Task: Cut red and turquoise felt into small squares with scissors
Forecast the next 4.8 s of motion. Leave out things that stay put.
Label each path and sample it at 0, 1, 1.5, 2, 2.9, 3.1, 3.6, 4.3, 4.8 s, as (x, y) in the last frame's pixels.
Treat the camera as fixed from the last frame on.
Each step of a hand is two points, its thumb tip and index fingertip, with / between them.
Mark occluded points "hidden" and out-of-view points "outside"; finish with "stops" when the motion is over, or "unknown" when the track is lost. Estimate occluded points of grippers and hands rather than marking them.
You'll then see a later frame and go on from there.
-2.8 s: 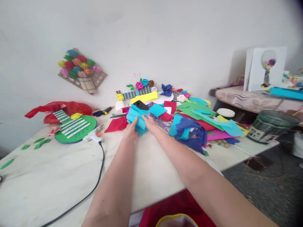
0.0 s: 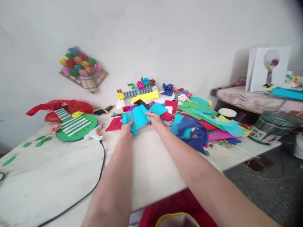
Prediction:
long turquoise felt strip: (137, 119) (142, 118) (145, 116) (145, 119) (144, 121) (144, 122) (143, 122) (141, 125) (141, 124)
left hand: (134, 119)/(132, 117) (132, 120)/(131, 118) (134, 119)/(133, 118) (136, 122)/(134, 120) (137, 121)/(133, 120) (136, 123)/(132, 121) (136, 123)/(132, 122) (128, 123)/(126, 123) (130, 122)/(131, 120)
right hand: (148, 118)/(145, 113) (155, 112)/(154, 115) (163, 112)/(161, 111) (158, 113)/(161, 104) (150, 121)/(150, 118) (151, 120)/(151, 116) (144, 125)/(146, 119) (148, 123)/(148, 118) (141, 128)/(141, 121)

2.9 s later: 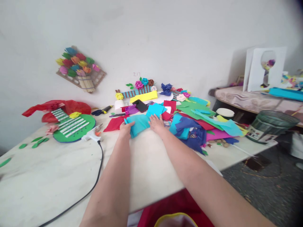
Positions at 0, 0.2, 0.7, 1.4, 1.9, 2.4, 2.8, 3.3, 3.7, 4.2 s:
long turquoise felt strip: (143, 122) (143, 122) (142, 123) (140, 125) (139, 125) (139, 126) stops
left hand: (135, 121)/(132, 121) (135, 123)/(131, 121) (135, 123)/(130, 122) (127, 123)/(125, 123) (128, 122)/(130, 120) (122, 120)/(124, 117) (119, 120)/(122, 118) (113, 118)/(124, 119) (126, 125)/(126, 122) (120, 121)/(124, 120)
right hand: (149, 121)/(149, 118) (150, 120)/(150, 116) (142, 125)/(144, 120) (147, 123)/(147, 118) (140, 128)/(139, 121) (139, 129)/(141, 121) unknown

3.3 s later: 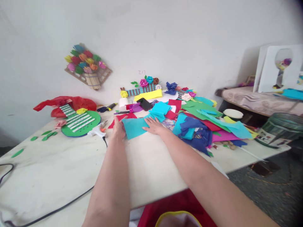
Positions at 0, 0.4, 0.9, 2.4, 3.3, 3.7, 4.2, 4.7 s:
left hand: (118, 115)/(128, 117) (130, 122)/(130, 119) (124, 118)/(129, 117) (129, 123)/(127, 121) (128, 122)/(127, 120) stops

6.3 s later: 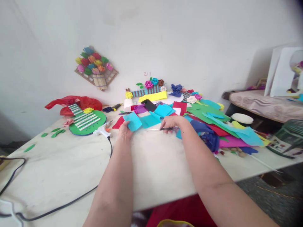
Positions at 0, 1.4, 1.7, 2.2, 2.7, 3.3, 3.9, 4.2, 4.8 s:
black-handled scissors: (161, 129) (151, 113) (152, 112) (150, 114) (150, 115) (146, 118) (145, 118) stops
right hand: (164, 134)/(161, 132) (153, 108)/(149, 115) (154, 107)/(150, 114) (149, 111)/(147, 116) (147, 115)/(148, 118) (143, 119)/(144, 121) (143, 119)/(142, 120) (142, 119)/(143, 120) (142, 124)/(144, 118)

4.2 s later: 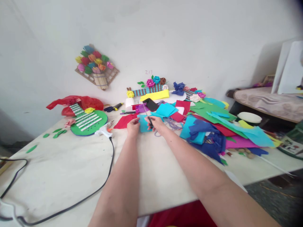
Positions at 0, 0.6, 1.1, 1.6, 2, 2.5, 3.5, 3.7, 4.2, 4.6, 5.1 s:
long turquoise felt strip: (145, 124) (145, 122) (150, 123) (150, 122) (151, 126) (151, 125) (147, 125) (148, 126) stops
black-handled scissors: (148, 117) (147, 115) (151, 115) (153, 114) (151, 118) (153, 117) (154, 117) (152, 117) (153, 121) stops
left hand: (140, 124)/(139, 117) (142, 121)/(132, 114) (145, 118)/(139, 114) (144, 117)/(142, 113) (146, 118)/(145, 119) (145, 119)/(143, 122) (139, 117)/(137, 121) (140, 118)/(138, 121) (141, 119)/(140, 121) stops
right hand: (144, 119)/(145, 119) (144, 123)/(146, 117) (147, 122)/(149, 116) (151, 121)/(151, 113) (151, 126)/(148, 116) (152, 125)/(150, 115) (151, 120)/(150, 119) (150, 120)/(149, 120) (153, 126)/(151, 125) stops

